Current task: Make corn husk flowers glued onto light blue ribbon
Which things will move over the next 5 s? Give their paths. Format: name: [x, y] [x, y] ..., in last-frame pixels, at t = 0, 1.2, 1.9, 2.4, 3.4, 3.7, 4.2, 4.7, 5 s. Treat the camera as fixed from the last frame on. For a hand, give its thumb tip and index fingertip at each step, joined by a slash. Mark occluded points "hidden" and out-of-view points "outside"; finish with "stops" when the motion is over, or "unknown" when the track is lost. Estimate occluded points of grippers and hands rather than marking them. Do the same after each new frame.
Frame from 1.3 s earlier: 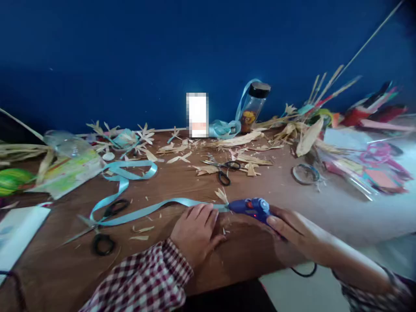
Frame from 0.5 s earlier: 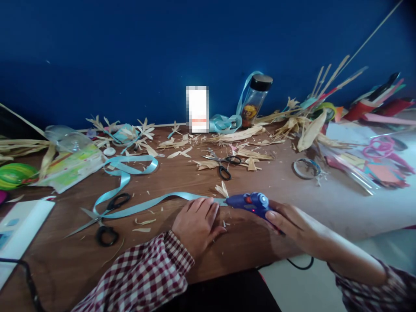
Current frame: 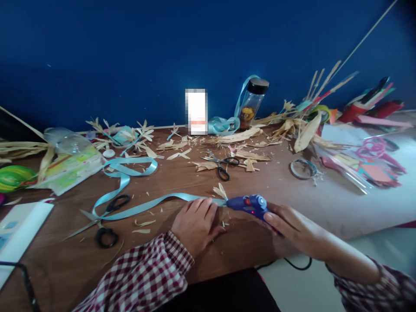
blue hot glue gun: [253, 205] [305, 177] stops
long light blue ribbon: [117, 217] [119, 216] [106, 220] [116, 218] [123, 224] stops
small corn husk flower: [221, 192] [221, 192] [214, 186] [218, 183] [215, 184] [213, 188] [221, 195] [223, 195] [225, 200]
left hand: [224, 228]/[217, 205] [220, 227]/[217, 206] [205, 200]/[208, 187] [212, 192]/[208, 198] [211, 200]/[214, 201] [211, 203]/[216, 203] [215, 211]/[219, 214] [216, 214]/[219, 217] [216, 217]/[220, 218]
right hand: [267, 214]/[266, 224] [266, 191]/[258, 187] [218, 189]/[220, 190] [221, 188]/[220, 180] [216, 190]/[214, 181] [219, 186]/[217, 195] [226, 203]/[225, 202] [227, 206]/[225, 202] [228, 211]/[228, 210]

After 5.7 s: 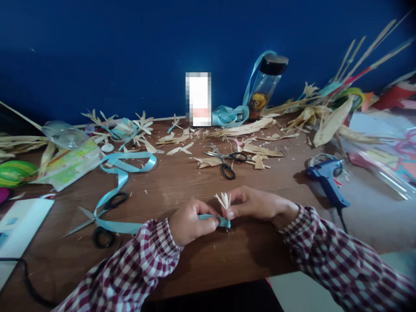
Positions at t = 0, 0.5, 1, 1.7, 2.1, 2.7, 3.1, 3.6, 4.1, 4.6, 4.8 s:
small corn husk flower: [225, 202] [225, 200] [221, 200] [220, 193] [217, 190] [224, 199] [229, 206] [230, 207] [231, 206] [226, 204] [226, 203]
left hand: [218, 224]/[222, 227] [220, 224]/[220, 227] [218, 226]/[218, 231] [220, 213]/[216, 223] [216, 205]/[216, 213] [221, 218]/[220, 225] [226, 227]/[222, 231] [226, 236]/[226, 242] [228, 229]/[228, 231] [227, 229]/[224, 232] [226, 229]/[223, 231]
right hand: [225, 217]/[227, 220] [223, 213]/[231, 218] [220, 214]/[223, 216] [219, 202]/[227, 203] [220, 196]/[223, 204] [229, 212]/[222, 210] [232, 227]/[225, 220] [231, 225]/[235, 228] [232, 224]/[234, 225] [227, 222]/[230, 223] [228, 221]/[229, 222]

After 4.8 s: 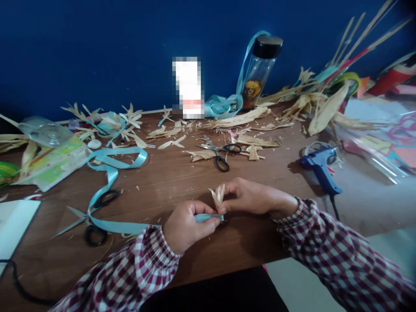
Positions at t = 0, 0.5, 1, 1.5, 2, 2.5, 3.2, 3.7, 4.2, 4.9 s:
blue hot glue gun: [320, 164] [320, 164] [320, 164] [320, 164] [320, 164] [320, 164] [322, 161] [313, 190] [259, 207] [262, 207]
long light blue ribbon: [109, 225] [109, 226] [95, 233] [93, 231] [98, 227] stops
small corn husk flower: [218, 196] [218, 196] [213, 190] [227, 183] [224, 182] [220, 186] stops
left hand: [219, 221]/[217, 224] [218, 217]/[218, 218] [211, 204]/[213, 209] [181, 207]/[179, 207] [220, 222]/[222, 204] [226, 233]/[221, 205] [224, 230]/[221, 204] [224, 233]/[217, 205] stops
right hand: [220, 213]/[222, 214] [220, 212]/[222, 213] [216, 207]/[218, 205] [226, 195]/[230, 195] [224, 191]/[232, 194] [223, 191]/[232, 194] [325, 177]/[332, 168] [322, 206]/[312, 215] [271, 221]/[271, 234] [273, 222]/[279, 238]

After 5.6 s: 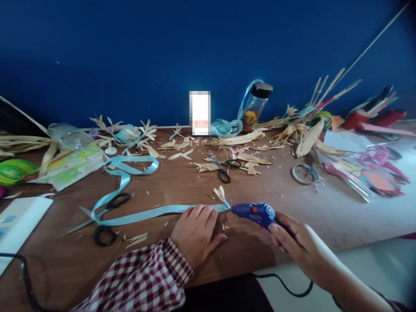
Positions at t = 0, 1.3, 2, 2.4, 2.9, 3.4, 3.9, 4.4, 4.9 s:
blue hot glue gun: [259, 213] [250, 213] [252, 208] [257, 208] [255, 210] [252, 215] [262, 211] [311, 177] [307, 181]
right hand: [270, 225]/[275, 242] [258, 224]/[257, 232] [260, 219]/[267, 234] [265, 220]/[272, 236] [262, 219]/[265, 232] [262, 225]/[264, 235] [271, 224]/[278, 241] [312, 189]/[318, 177] [265, 192]/[260, 189]

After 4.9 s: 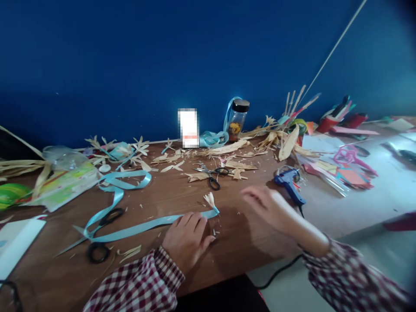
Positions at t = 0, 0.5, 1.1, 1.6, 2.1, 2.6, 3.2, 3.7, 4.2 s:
long light blue ribbon: [110, 237] [102, 239] [111, 235] [113, 235] [112, 237] [114, 238] [116, 241] [117, 238] [118, 238]
left hand: [210, 235]/[207, 222] [198, 215]/[198, 205] [201, 215]/[202, 216] [202, 218]/[204, 224] [202, 225]/[205, 229] [204, 229]/[208, 234] [208, 224]/[204, 225] [203, 219]/[195, 195] [201, 220]/[196, 198]
right hand: [248, 195]/[244, 193] [204, 202]/[208, 205] [210, 202]/[209, 197] [210, 209]/[207, 204] [209, 213]/[206, 206] [208, 218]/[206, 208] [206, 214]/[205, 208] [206, 211]/[206, 206] [204, 210]/[205, 205]

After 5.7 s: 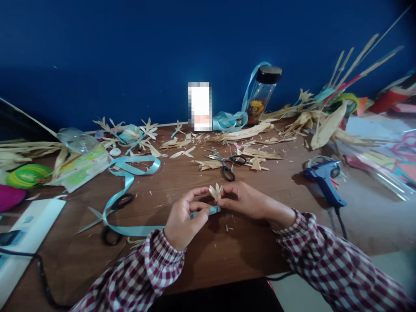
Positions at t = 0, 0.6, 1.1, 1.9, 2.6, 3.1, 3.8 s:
left hand: [212, 207]/[207, 189] [212, 210]/[206, 188] [211, 209]/[195, 183] [216, 215]/[201, 182] [221, 221]/[209, 192] [220, 217]/[210, 193] [218, 216]/[210, 193]
right hand: [217, 204]/[218, 207] [216, 201]/[223, 206] [214, 199]/[216, 202] [220, 209]/[215, 192] [222, 215]/[215, 198] [222, 211]/[216, 194] [219, 212]/[209, 190]

